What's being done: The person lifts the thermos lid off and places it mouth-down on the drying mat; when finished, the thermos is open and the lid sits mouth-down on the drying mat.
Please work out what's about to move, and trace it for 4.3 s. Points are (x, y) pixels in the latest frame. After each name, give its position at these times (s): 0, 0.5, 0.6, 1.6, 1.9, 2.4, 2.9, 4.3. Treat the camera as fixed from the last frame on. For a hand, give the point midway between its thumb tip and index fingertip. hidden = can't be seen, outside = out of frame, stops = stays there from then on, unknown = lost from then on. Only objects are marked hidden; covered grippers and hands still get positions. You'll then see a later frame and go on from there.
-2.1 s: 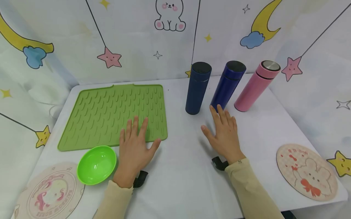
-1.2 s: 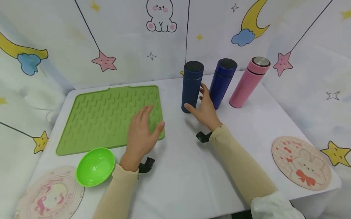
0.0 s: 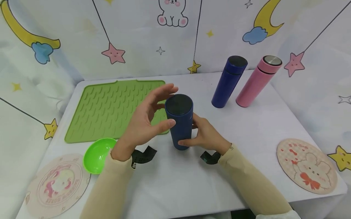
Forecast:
matte navy thermos body: (181, 130) (180, 134) (180, 132) (181, 134) (182, 128) (179, 142) (181, 135) (190, 118)
matte navy thermos lid: (179, 107) (174, 112) (172, 110) (169, 113) (170, 109) (169, 120) (170, 115) (114, 100)
left hand: (175, 103) (179, 112) (178, 110) (175, 113) (177, 109) (173, 122) (176, 117) (119, 96)
right hand: (180, 129) (178, 134) (178, 132) (179, 135) (179, 130) (177, 142) (178, 136) (190, 119)

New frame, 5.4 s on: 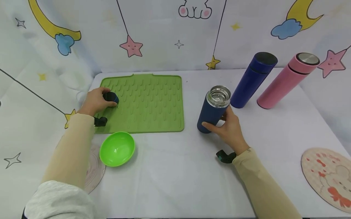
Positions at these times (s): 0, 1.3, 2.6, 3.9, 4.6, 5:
glossy blue thermos body: (249, 86) (249, 86) (251, 87) (202, 164) (196, 152) (196, 161)
glossy blue thermos lid: (264, 61) (264, 61) (265, 63) (215, 136) (197, 122) (199, 132)
left hand: (113, 97) (115, 96) (160, 104) (216, 133) (207, 125) (205, 138)
right hand: (211, 112) (251, 97) (250, 84) (198, 155) (189, 144) (190, 154)

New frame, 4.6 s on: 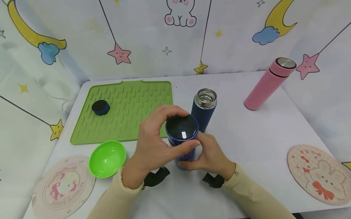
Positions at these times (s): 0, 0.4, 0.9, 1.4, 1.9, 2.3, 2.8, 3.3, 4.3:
glossy blue thermos body: (186, 156) (186, 165) (186, 171) (187, 162) (184, 179) (187, 172) (191, 159) (198, 151) (236, 120)
glossy blue thermos lid: (182, 129) (185, 138) (187, 143) (186, 133) (182, 155) (184, 147) (186, 137) (179, 129) (134, 106)
left hand: (194, 130) (193, 143) (191, 144) (192, 137) (188, 157) (191, 151) (195, 139) (186, 126) (138, 104)
right hand: (180, 149) (181, 158) (183, 159) (182, 154) (182, 167) (182, 164) (185, 155) (194, 153) (235, 121)

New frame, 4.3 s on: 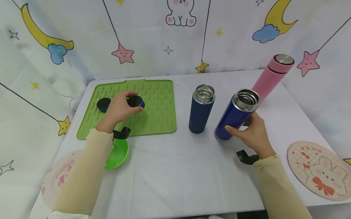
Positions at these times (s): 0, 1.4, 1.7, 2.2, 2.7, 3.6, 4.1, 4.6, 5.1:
glossy blue thermos body: (235, 116) (231, 109) stops
glossy blue thermos lid: (136, 102) (129, 100) (129, 100) (125, 100) stops
pink thermos body: (267, 83) (267, 83) (267, 83) (267, 83) (265, 83) (269, 115) (218, 151) (187, 166) (183, 154)
pink thermos lid with steel top: (282, 63) (282, 63) (282, 63) (282, 63) (281, 63) (300, 94) (234, 135) (182, 143) (178, 130)
left hand: (140, 101) (131, 98) (132, 97) (136, 94) (153, 111) (171, 134) (190, 146) (194, 147) (195, 136)
right hand: (233, 117) (230, 111) (232, 110) (282, 96) (271, 81) (277, 108) (223, 148) (187, 158) (184, 148)

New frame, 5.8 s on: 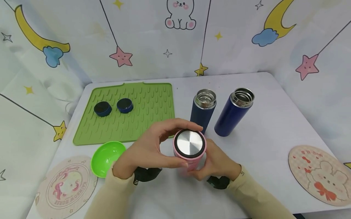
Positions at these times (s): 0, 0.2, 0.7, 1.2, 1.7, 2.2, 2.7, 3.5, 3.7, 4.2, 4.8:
pink thermos body: (190, 165) (186, 172) (187, 154) (186, 155) (186, 163) (188, 154) (188, 152) (221, 143) (238, 141) (268, 130) (271, 115)
pink thermos lid with steel top: (190, 144) (187, 150) (187, 130) (190, 131) (186, 139) (186, 128) (186, 125) (177, 109) (174, 106) (165, 105) (156, 104)
left hand: (195, 147) (192, 150) (191, 133) (191, 134) (190, 140) (192, 130) (192, 126) (182, 107) (178, 103) (167, 102) (157, 100)
right hand: (185, 158) (184, 161) (185, 147) (186, 147) (186, 154) (186, 147) (187, 147) (219, 144) (236, 142) (266, 129) (270, 111)

